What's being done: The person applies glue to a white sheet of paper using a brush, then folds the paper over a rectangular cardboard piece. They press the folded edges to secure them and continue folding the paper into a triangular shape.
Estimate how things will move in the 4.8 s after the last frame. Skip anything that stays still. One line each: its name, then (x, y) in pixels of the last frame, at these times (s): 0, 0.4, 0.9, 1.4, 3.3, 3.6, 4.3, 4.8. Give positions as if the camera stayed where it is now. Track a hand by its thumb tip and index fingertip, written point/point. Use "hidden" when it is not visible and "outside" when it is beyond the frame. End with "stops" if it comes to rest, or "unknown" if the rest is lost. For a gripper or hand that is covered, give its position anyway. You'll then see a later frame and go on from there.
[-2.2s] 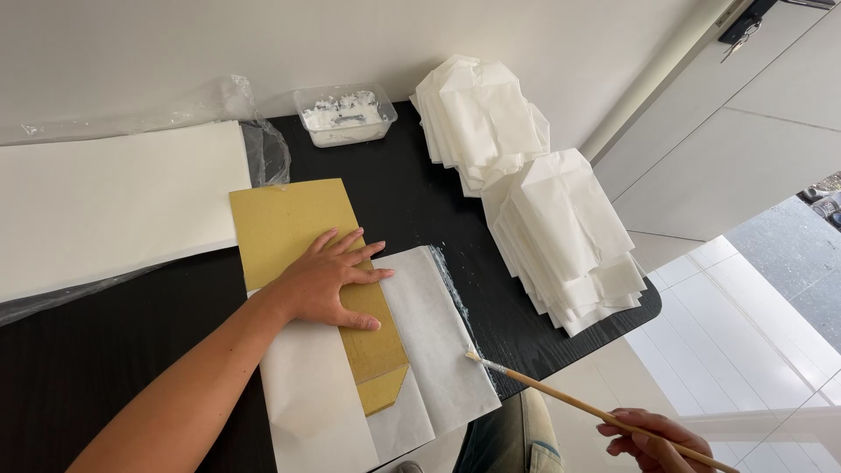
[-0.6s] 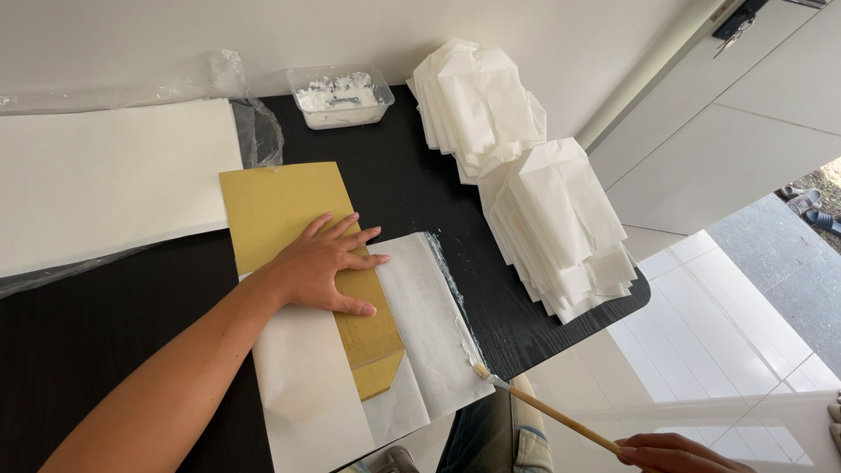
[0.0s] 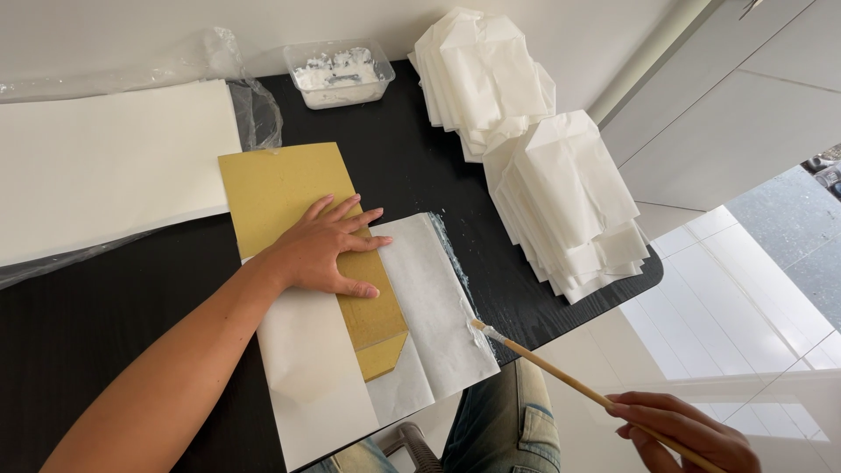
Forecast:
wooden-handled glue brush: (595, 397) (604, 432) (626, 415) (606, 434) hidden (632, 409) (511, 288) (552, 344)
right hand: (635, 426)/(608, 415) outside/(623, 451) outside/(664, 453) outside/(623, 448) unknown

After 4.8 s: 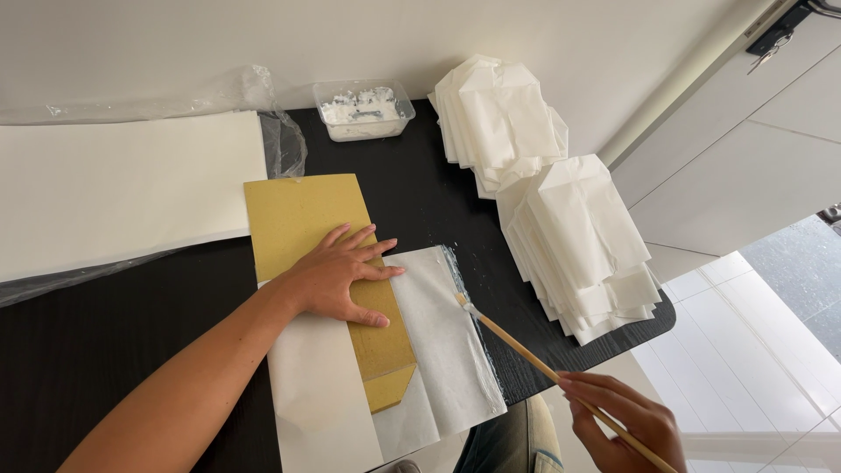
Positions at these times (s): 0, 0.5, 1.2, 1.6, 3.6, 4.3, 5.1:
wooden-handled glue brush: (562, 382) (589, 394) hidden hidden (642, 450) (510, 310) (576, 404)
right hand: (572, 401)/(556, 382) (614, 431)/(598, 411) unknown

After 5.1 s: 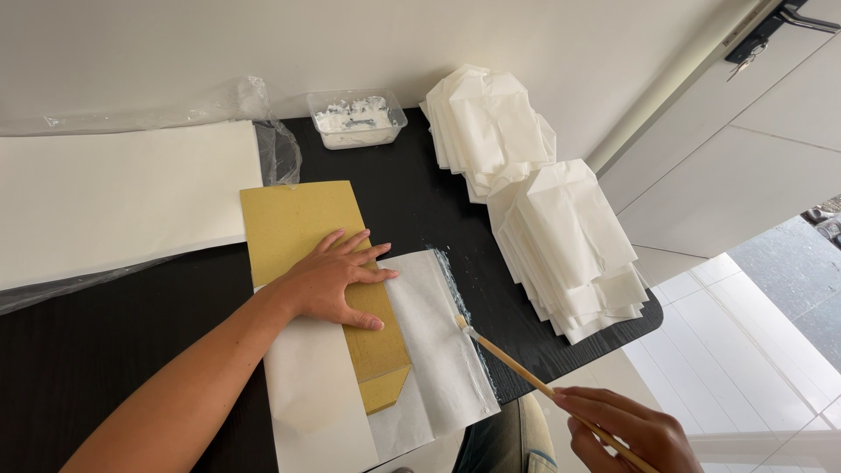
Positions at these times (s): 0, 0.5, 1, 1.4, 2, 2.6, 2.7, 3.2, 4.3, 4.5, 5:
wooden-handled glue brush: (565, 402) (593, 471) (647, 420) (453, 146) (409, 125) stops
left hand: (383, 329)/(397, 276) (383, 331)/(393, 276) (385, 333)/(390, 265) (383, 333)/(389, 258) (377, 329)/(388, 253) (380, 322)/(384, 253) (380, 319)/(384, 251) (383, 272)/(383, 255) (341, 245)/(327, 243) (309, 343)/(299, 298) (326, 431)/(327, 313)
right hand: (577, 426)/(549, 402) outside/(612, 470) (773, 431)/(756, 410) (470, 142)/(463, 144) (397, 173)/(414, 177) (375, 258)/(399, 258) (379, 263)/(401, 259) (394, 256)/(409, 251) (542, 281)/(458, 309) (545, 305)/(462, 318) (525, 312)/(462, 308)

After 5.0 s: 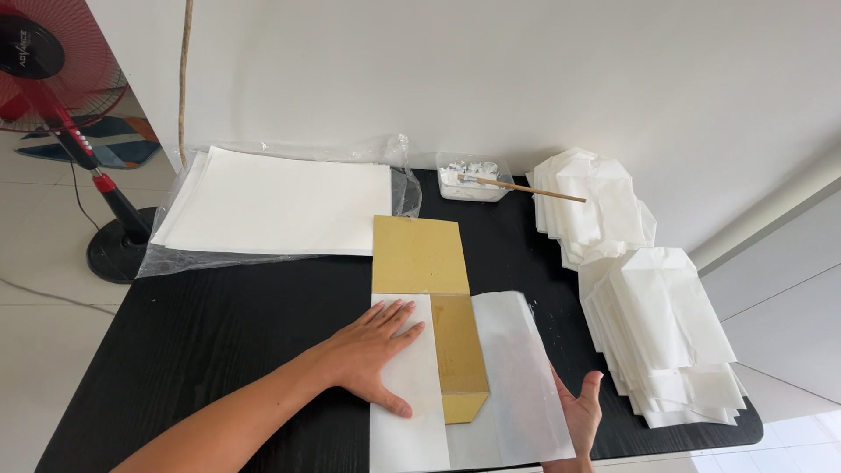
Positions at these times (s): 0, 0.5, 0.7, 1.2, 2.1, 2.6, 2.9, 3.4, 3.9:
white sheet of paper: (457, 385) (450, 378) (418, 369) (416, 368) (431, 375) (424, 367) (420, 365) (419, 358) (417, 355)
left hand: (408, 415)/(423, 322) (404, 420)/(419, 314) (406, 419)/(418, 313) (406, 416)/(434, 326) (408, 416)/(433, 328) (415, 396)/(428, 299) (413, 397)/(422, 296) (413, 396)/(411, 297) (411, 396)/(411, 297)
right hand: (598, 371)/(536, 353) (586, 359)/(528, 343) (536, 338)/(471, 316) (500, 320)/(449, 315) outside/(428, 469) (428, 445)/(430, 382) (420, 414)/(422, 359) (418, 389)/(421, 336) (416, 363)/(421, 315)

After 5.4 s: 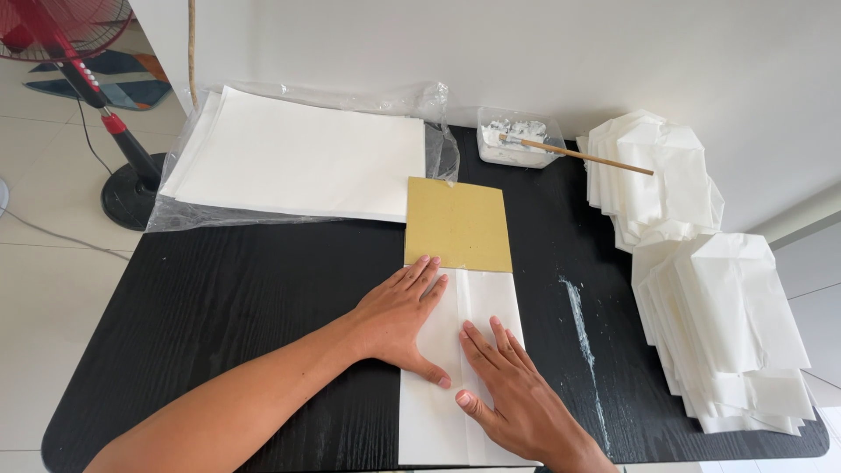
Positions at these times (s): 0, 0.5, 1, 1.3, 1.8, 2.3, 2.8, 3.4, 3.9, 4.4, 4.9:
white sheet of paper: (463, 364) (465, 364) (469, 366) (472, 371) (475, 370) (472, 358) (473, 355) (465, 348) stops
left hand: (448, 388)/(445, 275) (449, 390)/(446, 276) (457, 395)/(460, 287) (455, 461)/(435, 360) (464, 454)/(464, 407) (442, 421)/(444, 356) (452, 365)/(456, 329) (445, 346)/(462, 334) (441, 345)/(466, 332) (445, 347)/(457, 346) (455, 352)/(455, 338)
right hand: (455, 394)/(461, 332) outside/(463, 404) (496, 469)/(517, 409) (490, 467)/(493, 418) (488, 449)/(496, 415) (508, 415)/(492, 375) (495, 366)/(490, 341) (501, 375)/(503, 334) (488, 379)/(494, 336) stops

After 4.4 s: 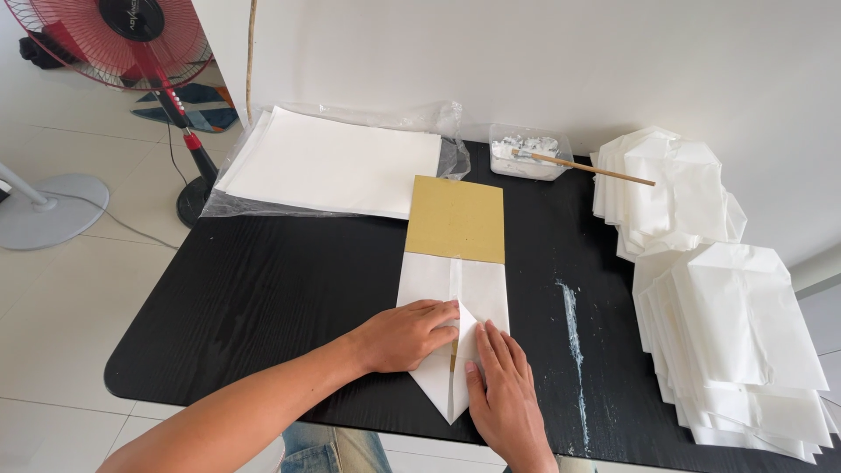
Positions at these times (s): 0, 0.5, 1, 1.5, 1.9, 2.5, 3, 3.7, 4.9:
left hand: (436, 333)/(448, 334) (442, 335)/(445, 324) (447, 408)/(455, 313) (455, 414)/(456, 313) (455, 429)/(453, 309) (441, 402)/(441, 354) (441, 399)/(435, 332) (441, 408)/(459, 295) (411, 364)/(417, 299)
right hand: (470, 364)/(479, 327) (468, 365)/(478, 326) (458, 411)/(475, 326) (451, 417)/(459, 310) (455, 427)/(458, 302) (463, 414)/(485, 361) (466, 408)/(495, 338) (457, 416)/(463, 294) (499, 376)/(500, 335)

